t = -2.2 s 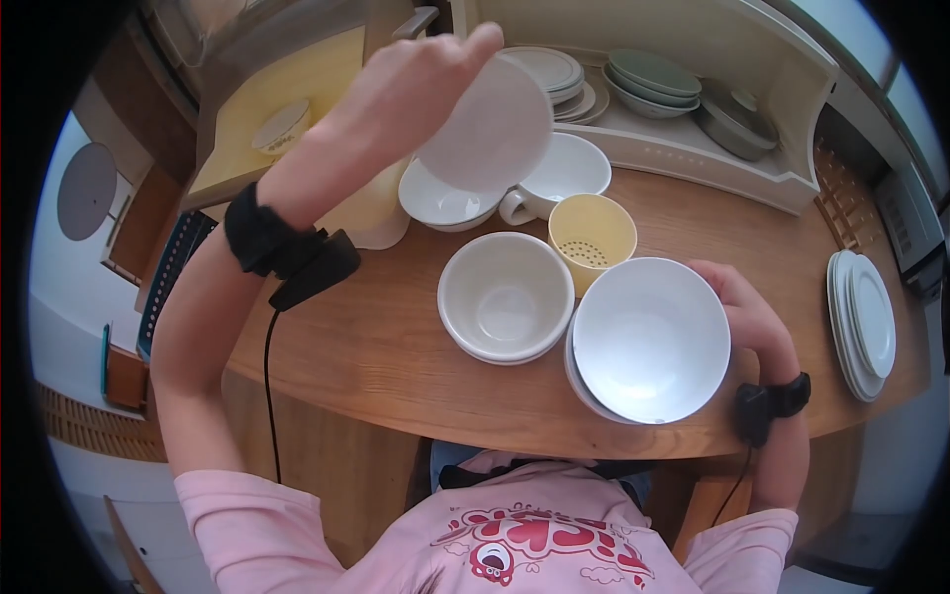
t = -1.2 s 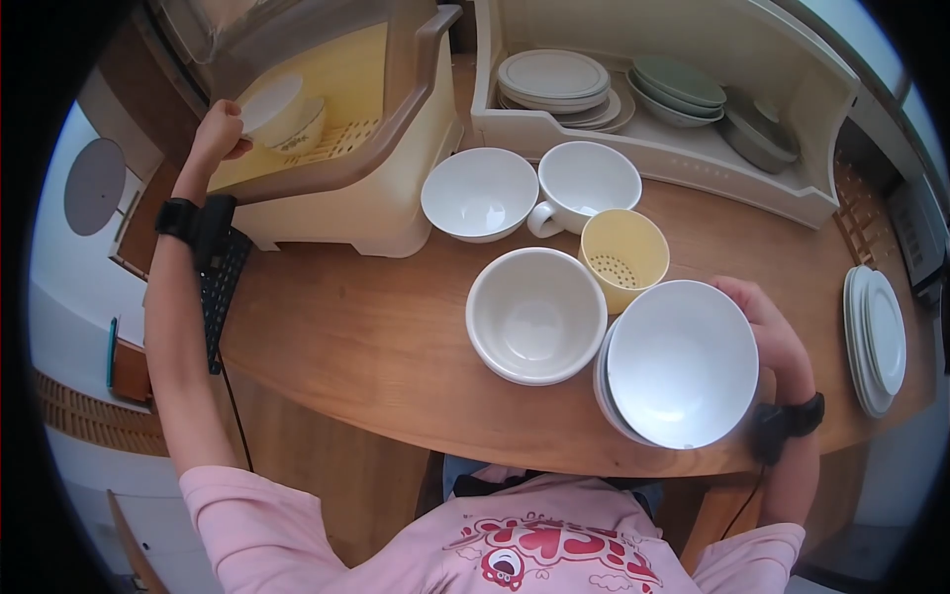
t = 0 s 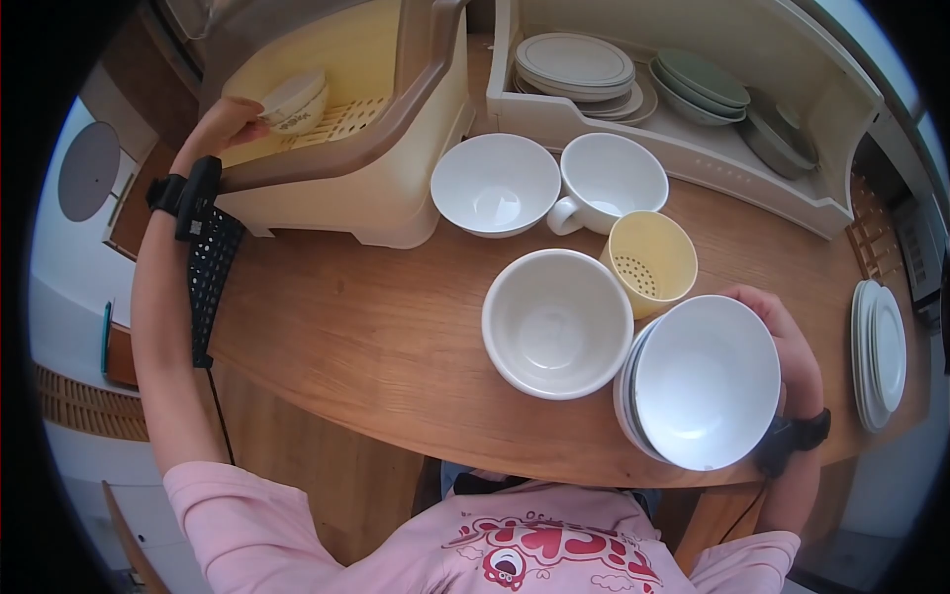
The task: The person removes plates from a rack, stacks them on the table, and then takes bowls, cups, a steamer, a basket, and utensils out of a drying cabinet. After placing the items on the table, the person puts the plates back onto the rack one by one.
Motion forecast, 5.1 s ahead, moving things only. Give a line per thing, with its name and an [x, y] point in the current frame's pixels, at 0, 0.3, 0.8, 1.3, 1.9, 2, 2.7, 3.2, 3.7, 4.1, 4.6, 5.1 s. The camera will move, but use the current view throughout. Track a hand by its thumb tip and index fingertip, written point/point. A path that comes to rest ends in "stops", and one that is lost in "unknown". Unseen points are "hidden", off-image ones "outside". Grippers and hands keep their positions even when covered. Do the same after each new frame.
small white patterned bowl: [496, 186] [496, 186] [496, 186] [495, 195] [529, 190] [555, 170] [252, 57] [274, 80] [292, 91] stops
left hand: [256, 105]/[262, 111] [257, 106]/[263, 111] outside [494, 157]/[501, 146] [507, 119]/[520, 108] [514, 84]/[535, 69] [218, 70]/[225, 65] [236, 94]/[243, 103] [249, 107]/[254, 113] [247, 104]/[249, 112] [370, 36]/[369, 12] [689, 312]/[705, 277]

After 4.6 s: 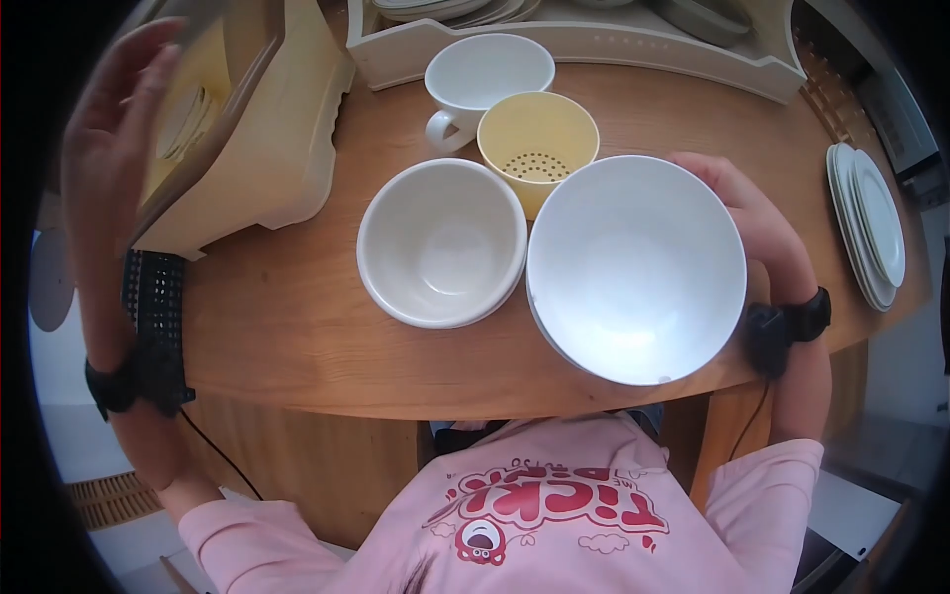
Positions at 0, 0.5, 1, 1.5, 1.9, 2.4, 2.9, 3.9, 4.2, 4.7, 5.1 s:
large bowl with blue pattern: [637, 269] [637, 269] [632, 262] [643, 259] [687, 223] [727, 166] [709, 133] [703, 140] [704, 121] stops
large bowl with orange flowers: hidden hidden hidden hidden [623, 334] [623, 334] [642, 283] [705, 286] [702, 282] [728, 295] [759, 296]
left hand: [169, 61]/[174, 40] [587, 185]/[598, 138] [618, 174]/[600, 159] [621, 155]/[591, 142] [646, 108]/[595, 92] [716, 60]/[656, 62] [631, 210]/[628, 194] [675, 201]/[643, 193] [673, 200]/[636, 193] [717, 183]/[649, 209] [699, 157]/[646, 201]
right hand: [660, 205]/[641, 187] [664, 198]/[643, 193] [665, 205]/[644, 199] [675, 198]/[655, 205] [762, 137]/[679, 172] [757, 138]/[711, 150] [739, 125]/[726, 158] [741, 121]/[734, 154] [742, 167]/[745, 156] [717, 225]/[720, 215] [735, 205]/[734, 204]

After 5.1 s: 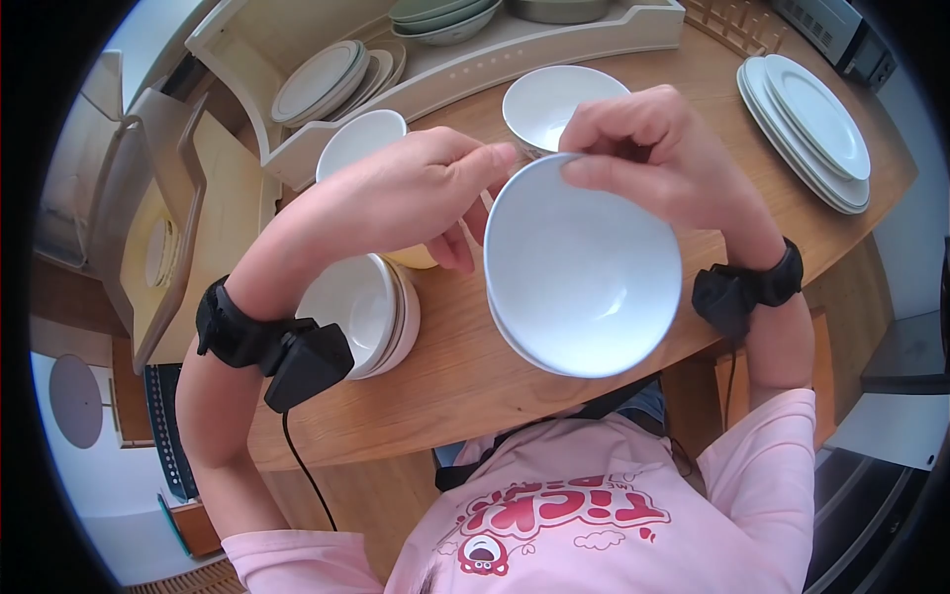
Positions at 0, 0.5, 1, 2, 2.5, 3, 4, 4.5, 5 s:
large bowl with orange flowers: [583, 266] [609, 90] [627, 53] [636, 70] [601, 70] [566, 85] [487, 128] [351, 159] [108, 200]
large plain white bowl: [512, 342] [574, 292] [333, 308] [160, 238] [167, 241] [157, 244] stops
left hand: [516, 150]/[504, 210] [504, 256]/[508, 237] [294, 249]/[325, 200] [165, 248]/[174, 252] [175, 251]/[187, 253] [168, 243]/[174, 248] [530, 126]/[506, 179] [393, 155]/[433, 156] [90, 229]/[108, 221]
right hand: [580, 175]/[580, 175] [619, 54]/[598, 60] [671, 40]/[616, 3] [670, 44]/[635, 44] [655, 50]/[602, 35] [621, 52]/[589, 55] [586, 71]/[577, 78] [636, 34]/[606, 62] [617, 35]/[615, 62]

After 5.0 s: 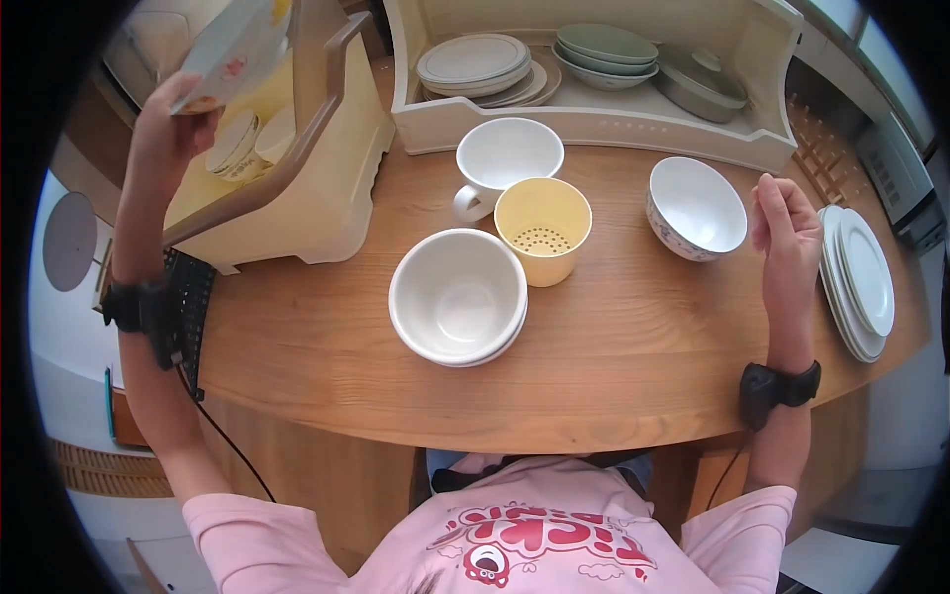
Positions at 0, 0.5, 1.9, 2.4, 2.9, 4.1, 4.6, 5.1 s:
large bowl with blue pattern: [695, 208] [695, 208] [695, 210] [689, 211] [682, 232] [700, 243] [714, 267] [603, 169]
large bowl with orange flowers: [235, 56] [264, 117] [276, 128] [276, 126] hidden [272, 132] stops
left hand: [197, 73]/[218, 78] [241, 126]/[248, 139] [258, 138]/[257, 156] [250, 130]/[247, 148] [319, 61]/[322, 35] [642, 234]/[617, 256] [639, 235]/[635, 243] [474, 134]/[503, 113]
right hand: [767, 180]/[754, 197] [758, 180]/[750, 192] [715, 210]/[729, 183] [712, 211]/[717, 190] [716, 222]/[704, 203] [738, 209]/[720, 179] [797, 191]/[727, 181] [784, 191]/[725, 195]

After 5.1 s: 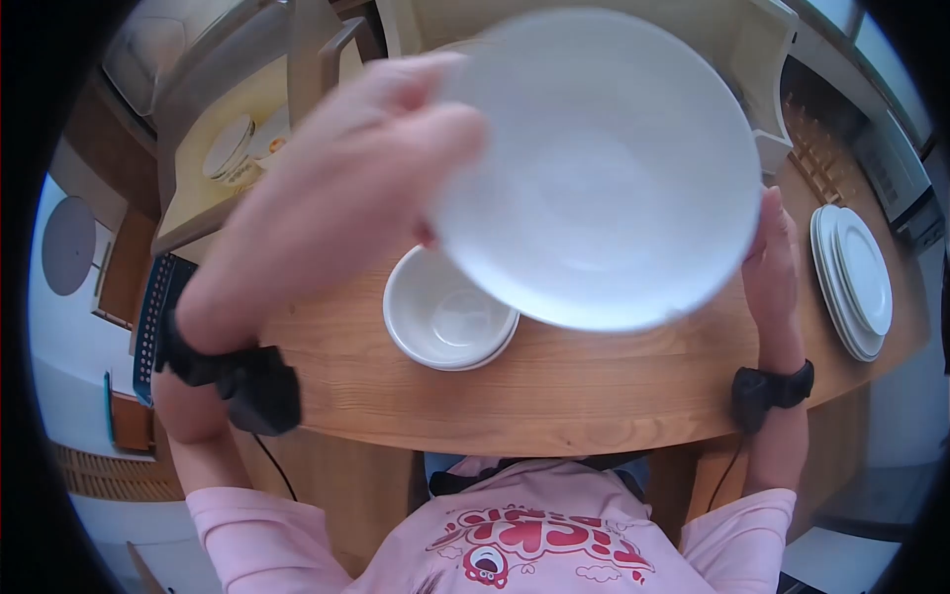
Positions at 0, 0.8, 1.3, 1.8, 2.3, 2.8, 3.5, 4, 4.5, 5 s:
large bowl with blue pattern: [594, 171] [216, 91] [260, 116] [265, 122] stops
left hand: [463, 138]/[493, 117] [186, 118]/[199, 128] [237, 124]/[243, 141] [245, 130]/[252, 148] [246, 134]/[248, 155] [253, 130]/[247, 153] [187, 87]/[188, 85] [420, 258]/[412, 227] [423, 268]/[417, 266] [410, 251]/[419, 247]
right hand: [777, 190]/[719, 195] [755, 184]/[712, 197] [745, 186]/[708, 200] unknown

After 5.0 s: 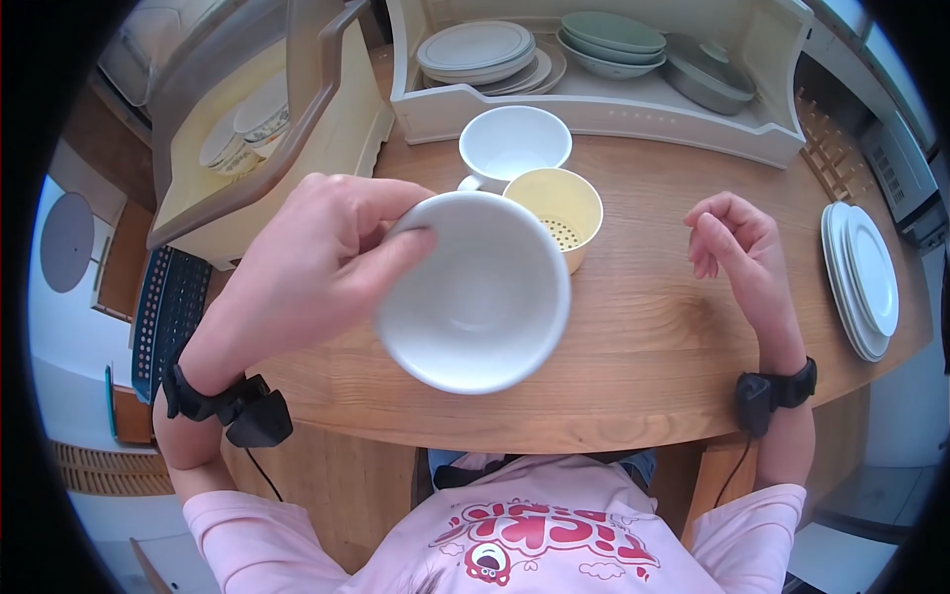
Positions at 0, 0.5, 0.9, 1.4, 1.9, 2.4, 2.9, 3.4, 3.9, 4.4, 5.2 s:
cream ribbed bowl: [472, 291] [645, 311] [658, 327] [652, 323] [649, 316] stops
small plain white bowl: hidden hidden [424, 260] [424, 260] [429, 274] [185, 145] [205, 180] [221, 181] [227, 181] [232, 179] [235, 176]
left hand: [417, 243]/[426, 238] [588, 255]/[576, 245] [648, 254]/[619, 237] [435, 273]/[423, 244] [380, 243]/[395, 241] [157, 145]/[174, 139] [184, 190]/[192, 189] [207, 204]/[204, 208] [215, 205]/[211, 206] [218, 208]/[218, 208] [201, 180]/[202, 185]
right hand: [701, 219]/[692, 226] [712, 291]/[662, 234] [672, 284]/[642, 262] [657, 277]/[633, 273] [657, 269]/[636, 269] stops

